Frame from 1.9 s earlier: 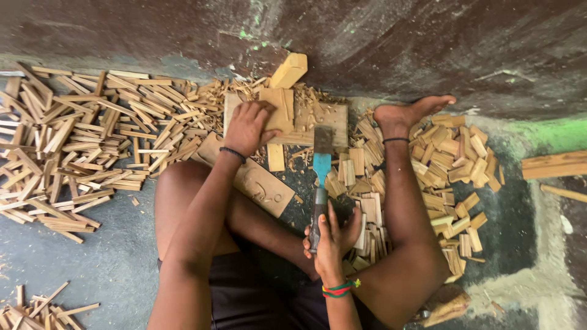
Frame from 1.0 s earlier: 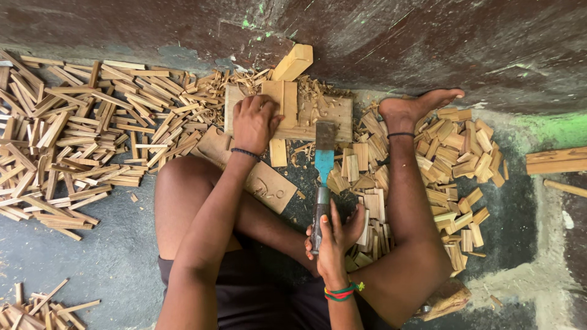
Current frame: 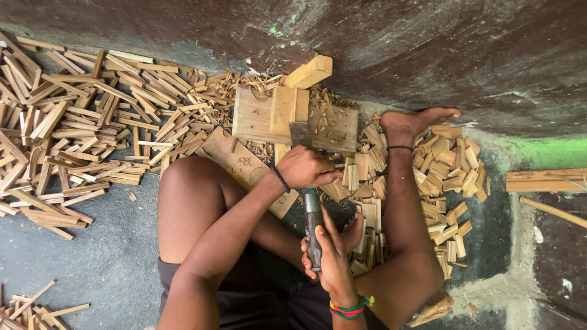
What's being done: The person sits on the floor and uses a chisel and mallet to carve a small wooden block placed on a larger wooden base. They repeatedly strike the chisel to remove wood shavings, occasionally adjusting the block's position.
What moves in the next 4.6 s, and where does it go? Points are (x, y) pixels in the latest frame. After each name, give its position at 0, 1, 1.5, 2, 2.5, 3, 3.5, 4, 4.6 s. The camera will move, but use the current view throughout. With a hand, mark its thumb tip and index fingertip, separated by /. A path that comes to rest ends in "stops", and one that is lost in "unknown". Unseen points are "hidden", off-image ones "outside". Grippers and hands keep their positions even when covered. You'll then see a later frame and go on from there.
chisel with blue blade and dark handle: (310, 192) (299, 188) (303, 159) (379, 182) (351, 199) (333, 194) (313, 196) (313, 195) (305, 194)
left hand: (338, 176)/(328, 173) (331, 169)/(311, 164) (334, 144)/(319, 139) (306, 150)/(299, 143) (296, 132)/(291, 115) (310, 140)/(297, 118) (340, 185)/(330, 178) (337, 179)/(328, 175) (332, 175)/(322, 174)
right hand: (320, 227)/(322, 204) (299, 220)/(306, 198) (301, 187)/(306, 169) (379, 209)/(365, 208) (354, 228)/(352, 212) (338, 227)/(340, 206) (323, 230)/(323, 206) (321, 229)/(322, 206) (305, 228)/(311, 206)

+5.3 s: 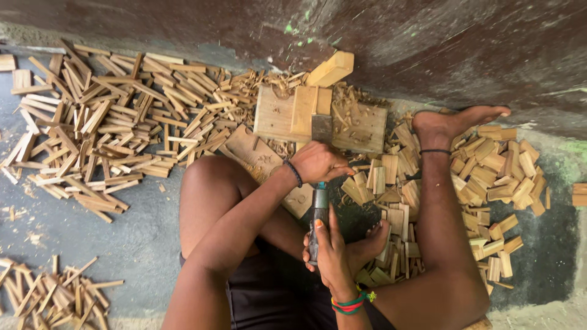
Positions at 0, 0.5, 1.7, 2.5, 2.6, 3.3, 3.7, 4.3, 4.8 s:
chisel with blue blade and dark handle: (321, 189) (321, 187) (338, 169) (316, 158) (314, 158) (313, 168) (337, 169) (339, 185) (325, 164)
left hand: (350, 175)/(340, 172) (351, 173)/(335, 169) (370, 159)/(361, 152) (343, 137)/(334, 135) (340, 136)/(333, 134) (310, 133)/(299, 105) (308, 133)/(304, 105) (310, 135)/(293, 95) (309, 135)/(303, 101)
right hand: (318, 224)/(325, 202) (318, 218)/(325, 198) (342, 201)/(336, 188) (313, 188)/(316, 174) (312, 187)/(313, 175) (311, 199)/(311, 188) (334, 199)/(327, 196) (343, 220)/(338, 209) (329, 194)/(322, 186)

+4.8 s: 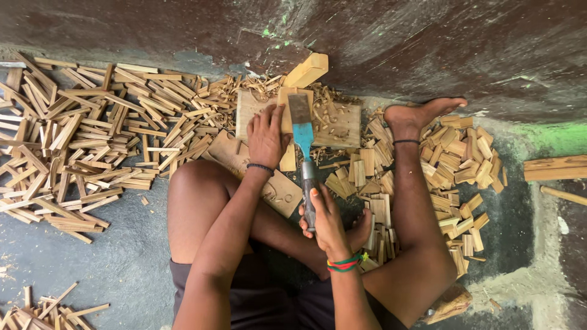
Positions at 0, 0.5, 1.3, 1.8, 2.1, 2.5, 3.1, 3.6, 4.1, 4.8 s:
chisel with blue blade and dark handle: (307, 162) (301, 157) (350, 193) (345, 189) (339, 190) (324, 192) (318, 190) (310, 190) (310, 183) (303, 153)
left hand: (289, 137)/(280, 103) (288, 136)/(282, 104) (302, 134)/(297, 112) (302, 123)/(284, 104) (298, 125)/(284, 107) (320, 145)/(305, 111) (341, 177)/(336, 172) (334, 174)/(316, 172) (335, 166)/(316, 164) (328, 141)/(321, 135)
right hand: (314, 190)/(307, 184) (304, 183)/(300, 176) (348, 221)/(358, 210) (343, 219)/(341, 210) (337, 221)/(335, 211) (332, 225)/(328, 212) (333, 222)/(322, 215) (319, 222)/(312, 212) (316, 212)/(310, 208) (308, 180)/(302, 180)

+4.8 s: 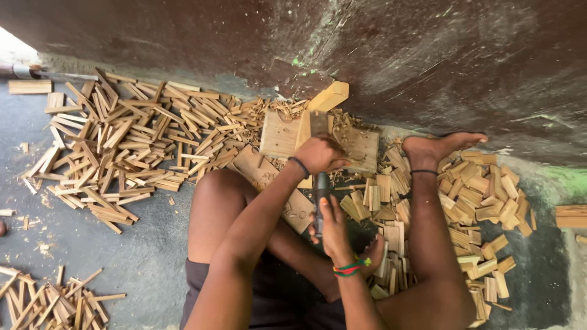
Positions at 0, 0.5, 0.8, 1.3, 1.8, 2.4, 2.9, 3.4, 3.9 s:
chisel with blue blade and dark handle: (322, 174) (350, 207) (336, 210) (332, 212) (329, 209) (324, 198) (321, 179) (374, 186) (363, 206)
left hand: (347, 165)/(340, 159) (379, 198)/(366, 193) (363, 200)/(354, 194) (356, 197)/(339, 195) (355, 194)/(340, 191) (351, 185)/(335, 180) (347, 168)/(336, 165) (320, 154)/(307, 135) (301, 135)/(296, 134)
right hand: (324, 200)/(318, 200) (350, 236)/(346, 241) (339, 242)/(336, 237) (335, 242)/(331, 238) (327, 242)/(326, 242) (319, 227)/(318, 230) (316, 204)/(314, 209) (368, 215)/(359, 217) (355, 233)/(350, 233)

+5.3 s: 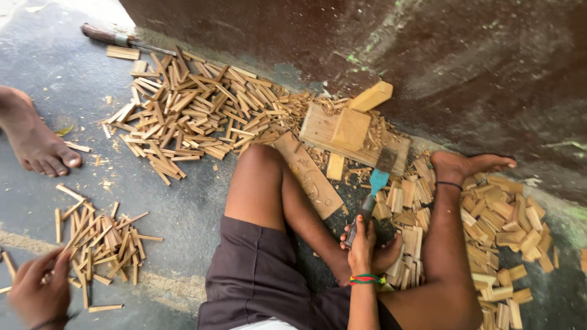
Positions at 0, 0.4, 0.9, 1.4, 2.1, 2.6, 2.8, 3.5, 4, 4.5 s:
chisel with blue blade and dark handle: (371, 196) (372, 196) (374, 208) (375, 209) (367, 204) (366, 204) (368, 204) (367, 204) (368, 206) (373, 211)
thin wooden stick: hidden hidden hidden hidden (359, 133) (365, 122) stops
left hand: (66, 251)/(60, 246) (116, 223)/(99, 221) (225, 73)/(215, 70) (237, 80)/(238, 77) (351, 137)/(351, 137) (343, 139)/(346, 122) (345, 157)/(346, 127) (347, 152)/(342, 121) (347, 140)/(340, 124) (364, 157)/(356, 125)
right hand: (361, 216)/(358, 218) (361, 215)/(360, 217) (363, 226)/(362, 229) (365, 228)/(363, 230) (355, 224)/(354, 229) (354, 224)/(352, 227) (355, 225)/(353, 227) (355, 225)/(353, 228) (357, 229)/(355, 231) (356, 237)/(357, 235)

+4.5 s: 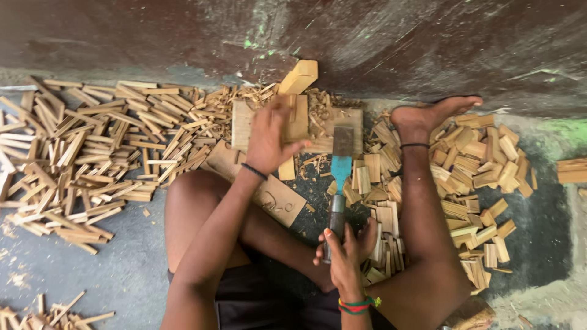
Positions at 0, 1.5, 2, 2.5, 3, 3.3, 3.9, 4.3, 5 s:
chisel with blue blade and dark handle: (339, 194) (319, 194) (311, 195) (304, 159) (327, 168) (342, 193) (323, 191) (319, 193) (315, 181)
left hand: (310, 144)/(291, 109) (346, 175)/(330, 173) (341, 177)/(330, 175) (337, 143)/(337, 138) (366, 158)/(356, 150) (371, 185)/(356, 178) (346, 178)/(336, 173) (345, 180)/(334, 177) (340, 163)/(327, 162)
right hand: (327, 230)/(329, 225) (327, 227)/(320, 228) (315, 229)/(310, 232) (299, 185)/(296, 189) (339, 189)/(316, 189) (346, 223)/(339, 219) (331, 220)/(326, 223) (328, 224)/(323, 226) (324, 208)/(314, 216)

